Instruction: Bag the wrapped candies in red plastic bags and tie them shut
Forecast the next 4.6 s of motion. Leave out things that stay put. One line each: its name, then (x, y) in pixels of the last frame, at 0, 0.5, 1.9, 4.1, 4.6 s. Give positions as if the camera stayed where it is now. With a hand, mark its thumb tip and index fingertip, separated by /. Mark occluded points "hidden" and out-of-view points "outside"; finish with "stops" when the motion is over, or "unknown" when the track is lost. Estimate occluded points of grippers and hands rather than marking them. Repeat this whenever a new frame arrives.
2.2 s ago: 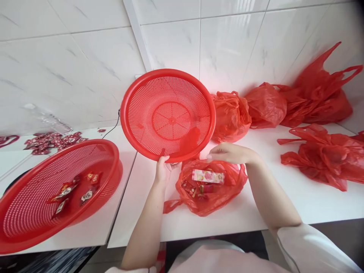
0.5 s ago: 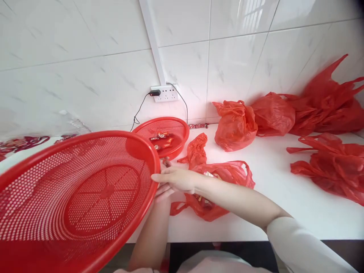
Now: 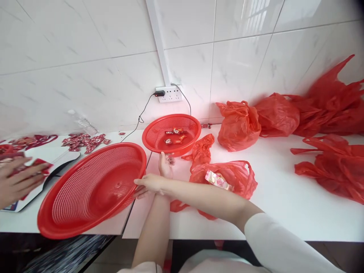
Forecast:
red plastic basket: (93, 190) (90, 176) stops
red plastic bag: (221, 186) (216, 190) (216, 169) (217, 165) (210, 164)
right hand: (127, 180)/(131, 187) (199, 167)/(191, 160) (207, 145)/(204, 148) (241, 149)/(229, 149) (213, 175)/(214, 169)

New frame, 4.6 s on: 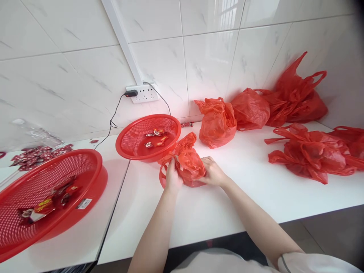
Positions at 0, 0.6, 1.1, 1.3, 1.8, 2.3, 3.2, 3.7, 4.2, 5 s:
red plastic bag: (189, 167) (196, 174) (196, 191) (197, 190) (194, 183) (189, 170) (197, 179) (192, 186) (194, 185) (200, 171)
left hand: (174, 155)/(180, 163) (199, 174)/(196, 175) (200, 176)/(202, 187) (201, 176)/(200, 192) (194, 169)/(199, 163) (183, 158)/(185, 149) (193, 174)/(190, 172) (191, 170)/(192, 169) (193, 174)/(192, 171) (186, 168)/(189, 163)
right hand: (195, 178)/(196, 171) (198, 162)/(198, 169) (202, 185)/(192, 177) (203, 178)/(196, 176) (204, 163)/(202, 164) (201, 178)/(199, 181) (202, 174)/(192, 159) (196, 173)/(193, 173) (199, 170)/(200, 166) (217, 161)/(221, 168)

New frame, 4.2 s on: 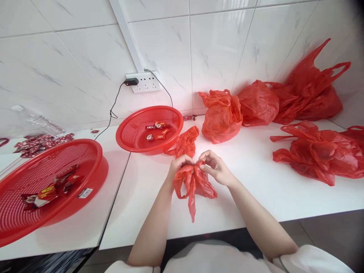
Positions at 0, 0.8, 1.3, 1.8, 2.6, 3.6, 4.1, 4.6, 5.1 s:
red plastic bag: (195, 182) (201, 167) (250, 146) (330, 136) (331, 137) (331, 137) hidden hidden hidden
red plastic bag: (185, 143) (185, 143) (185, 143) (185, 143) (190, 148) (206, 162) (208, 160) (201, 171) (191, 174)
left hand: (194, 169)/(193, 167) (187, 163)/(189, 158) (180, 149)/(181, 152) (179, 153)/(177, 152) (179, 156)/(174, 150) (186, 163)/(182, 166) (207, 183)/(213, 183) (175, 177)/(184, 166) (174, 179)/(185, 172)
right hand: (201, 166)/(201, 162) (219, 157)/(222, 165) (247, 154)/(237, 141) (322, 128)/(325, 122) (200, 159)/(199, 161) (211, 157)/(208, 163) (196, 166)/(197, 165) (209, 154)/(209, 150) (202, 159)/(196, 154)

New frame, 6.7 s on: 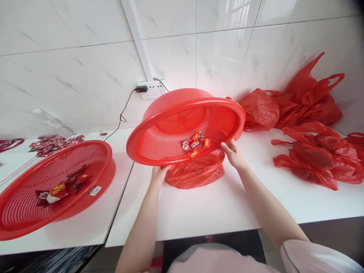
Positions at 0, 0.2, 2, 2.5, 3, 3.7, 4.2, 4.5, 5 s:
red plastic basket: (185, 127) (185, 125) (40, 216) (48, 219) (59, 194) stops
red plastic bag: (195, 171) (195, 171) (195, 171) (195, 171) (188, 170) (194, 153) (197, 166) (196, 164) (190, 160)
wrapped candies: (195, 143) (192, 160) (191, 166) (191, 166) hidden hidden hidden hidden hidden
right hand: (223, 143)/(220, 138) (223, 143)/(221, 140) (136, 190)/(131, 194) (108, 201)/(102, 205) (171, 162)/(169, 164) (229, 118)/(229, 114) (207, 141)/(197, 134) (203, 140)/(198, 139) (218, 141)/(220, 141)

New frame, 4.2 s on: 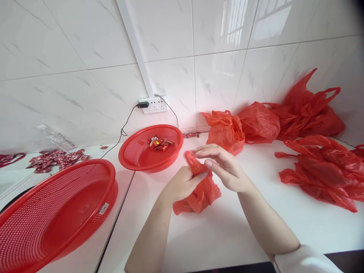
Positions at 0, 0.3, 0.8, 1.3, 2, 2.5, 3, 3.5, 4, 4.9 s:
red plastic bag: (198, 190) (197, 186) (191, 180) (190, 188) (196, 187) (199, 177) (195, 216) (190, 178) (206, 187) (203, 190)
left hand: (205, 171)/(205, 172) (191, 153)/(191, 162) (182, 149)/(192, 144) (193, 170)/(195, 170) (198, 165)/(196, 171) (199, 166)/(202, 172) (194, 192)/(202, 204) (182, 164)/(180, 183) (192, 175)/(195, 168) (202, 186)/(198, 187)
right hand: (208, 162)/(197, 155) (204, 158)/(199, 157) (220, 161)/(222, 160) (202, 170)/(192, 153) (200, 161)/(201, 163) (206, 154)/(201, 149) (201, 164)/(201, 161) (220, 163)/(226, 171) (218, 163)/(220, 163) (208, 187)/(210, 187)

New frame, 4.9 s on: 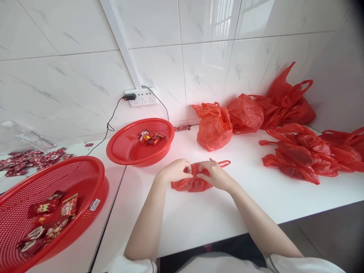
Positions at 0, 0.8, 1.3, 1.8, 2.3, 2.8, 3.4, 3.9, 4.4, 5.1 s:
red plastic bag: (194, 178) (195, 175) (199, 174) (214, 173) (322, 132) (326, 138) hidden hidden hidden hidden
red plastic bag: hidden hidden hidden hidden (208, 110) (210, 112) (195, 101) (188, 171) (194, 173) (173, 158)
left hand: (193, 175)/(189, 176) (178, 170)/(182, 169) (174, 171)/(177, 175) (173, 167)/(173, 166) unknown
right hand: (199, 175)/(201, 175) (199, 175)/(199, 162) (208, 165)/(208, 157) (221, 173)/(222, 177) (315, 135)/(325, 128) (233, 119)/(229, 115) (193, 125)/(192, 127) (191, 156)/(187, 156) (198, 168)/(190, 169) (195, 168)/(189, 167)

